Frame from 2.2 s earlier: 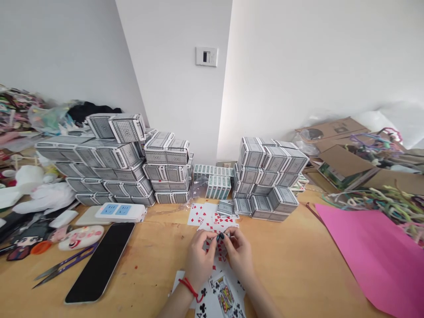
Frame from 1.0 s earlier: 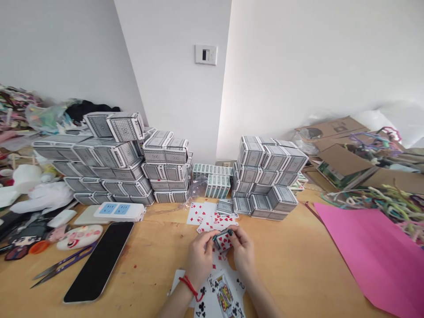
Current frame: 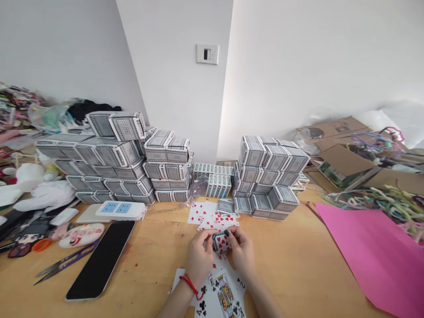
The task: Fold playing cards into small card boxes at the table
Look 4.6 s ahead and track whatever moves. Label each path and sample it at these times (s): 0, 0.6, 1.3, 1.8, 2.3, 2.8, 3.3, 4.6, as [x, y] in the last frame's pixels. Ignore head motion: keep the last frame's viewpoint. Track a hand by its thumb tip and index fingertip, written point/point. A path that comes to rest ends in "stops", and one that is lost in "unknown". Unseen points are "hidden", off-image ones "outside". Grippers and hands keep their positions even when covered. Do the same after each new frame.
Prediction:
left hand: [211, 238]/[218, 233] [215, 234]/[216, 233] [217, 237]/[216, 243] [216, 237]/[220, 236] [215, 238]/[220, 234] [210, 240]/[220, 231] [211, 239]/[219, 232] [212, 238]/[219, 234]

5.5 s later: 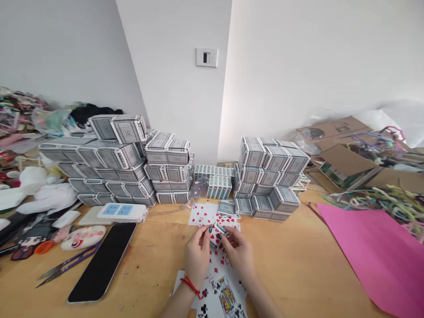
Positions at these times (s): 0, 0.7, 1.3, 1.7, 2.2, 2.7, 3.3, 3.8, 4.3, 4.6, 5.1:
folded playing card piece (grey back, red hearts): [217, 235] [216, 237] [216, 237] [222, 246] [223, 241] [223, 239] [225, 243] [225, 246] [223, 239] stops
left hand: [209, 233]/[211, 227] [210, 238]/[216, 226] [207, 236]/[212, 225] [215, 235]/[220, 233] [198, 228]/[197, 222] [218, 241]/[218, 227] [228, 248]/[221, 246] [227, 247]/[227, 251] [219, 251]/[220, 251] stops
right hand: [222, 236]/[222, 230] [221, 239]/[220, 239] [226, 234]/[222, 238] [226, 233]/[221, 240] [228, 235]/[220, 238] [232, 231]/[233, 237] [232, 231]/[236, 236] [230, 234]/[233, 239] [231, 230]/[233, 225] [227, 232]/[229, 226] [225, 233]/[226, 229]

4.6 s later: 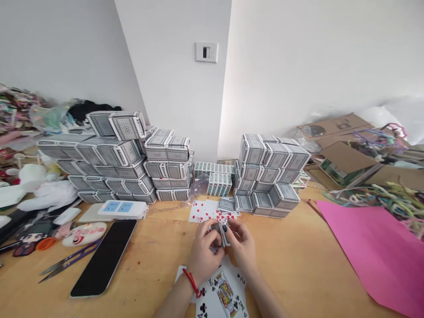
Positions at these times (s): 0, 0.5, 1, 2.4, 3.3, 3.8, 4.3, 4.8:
left hand: [217, 248]/[220, 248] [218, 248]/[222, 249] [218, 248]/[222, 249] [223, 244]/[221, 223] [220, 231]/[219, 222] [227, 240]/[221, 223] stops
right hand: [227, 228]/[229, 222] [225, 229]/[226, 225] [224, 231]/[220, 224] [226, 230]/[221, 224] [223, 236]/[232, 214] [233, 226]/[232, 214] [235, 230]/[232, 214] [232, 232]/[230, 216]

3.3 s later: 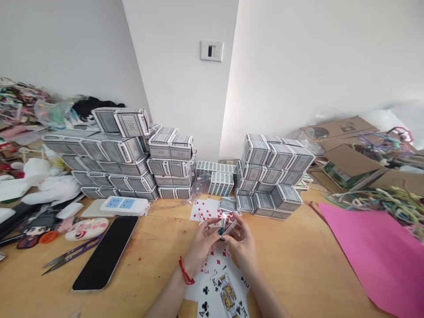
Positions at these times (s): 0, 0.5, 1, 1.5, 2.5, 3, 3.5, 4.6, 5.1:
folded playing card piece (grey back, red hearts): [227, 228] [227, 228] [228, 228] [227, 228] [226, 230] [226, 232] [225, 232] [220, 228] [218, 225]
left hand: [221, 230]/[220, 221] [228, 239]/[222, 223] [229, 243]/[226, 221] [227, 242]/[225, 221] [229, 247]/[225, 226] [223, 243]/[224, 223] [222, 244]/[223, 224] [214, 238]/[217, 219] [213, 235]/[214, 217]
right hand: [224, 235]/[233, 214] [234, 226]/[234, 214] [236, 230]/[234, 214] [234, 232]/[231, 215] [229, 236]/[229, 218] [231, 227]/[225, 220] [231, 226]/[222, 226] [229, 229]/[225, 236] [225, 235]/[222, 226]

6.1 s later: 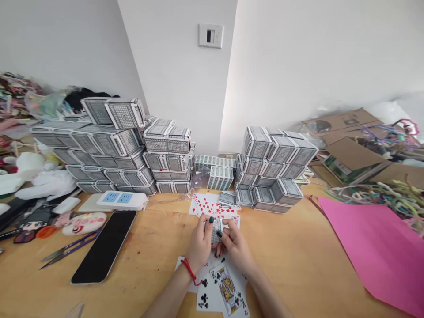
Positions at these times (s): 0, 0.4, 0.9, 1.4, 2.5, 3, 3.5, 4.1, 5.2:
folded playing card piece (grey back, red hearts): [216, 230] [216, 233] [221, 238] [221, 238] [228, 233] [229, 232] [223, 238] [220, 238] [233, 206]
left hand: [211, 221]/[214, 226] [216, 223]/[217, 225] [220, 226]/[221, 233] [221, 225]/[219, 242] [226, 231]/[219, 248] [227, 235]/[228, 246] [219, 227]/[221, 242] [217, 224]/[216, 243] [215, 223]/[219, 228]
right hand: [219, 230]/[220, 228] [220, 230]/[220, 231] [226, 226]/[224, 235] [230, 228]/[226, 237] [237, 223]/[232, 229] [237, 224]/[231, 228] [230, 228]/[226, 229] [229, 229]/[223, 236] [237, 216]/[234, 219]

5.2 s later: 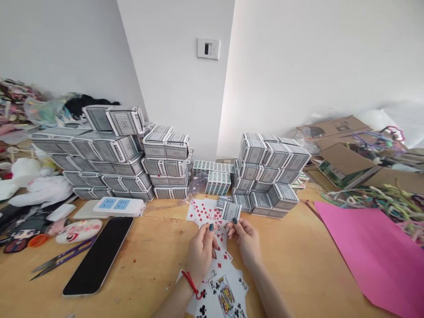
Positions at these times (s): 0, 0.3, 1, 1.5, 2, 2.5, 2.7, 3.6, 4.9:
folded playing card piece (grey back, red hearts): [231, 212] [240, 205] [241, 201] stops
red diamonds playing card: hidden [219, 241] [219, 241] [219, 241] [219, 241] [219, 241] [218, 238] [215, 229] [217, 237]
grey-backed playing card: hidden hidden hidden hidden hidden [211, 227] [211, 227] [208, 215] [211, 226]
left hand: [212, 229]/[217, 234] [213, 230]/[218, 234] [210, 231]/[213, 228] [214, 233]/[204, 212] [212, 230]/[207, 217] [209, 227]/[208, 216] [212, 230]/[211, 218] [197, 223]/[201, 219] [216, 239]/[220, 223]
right hand: [235, 222]/[232, 225] [245, 214]/[245, 216] [244, 216]/[243, 213] [231, 228]/[228, 226] [229, 229]/[225, 228] [228, 226]/[225, 223] [227, 226]/[223, 220] [225, 227]/[221, 226] [223, 230]/[225, 239]

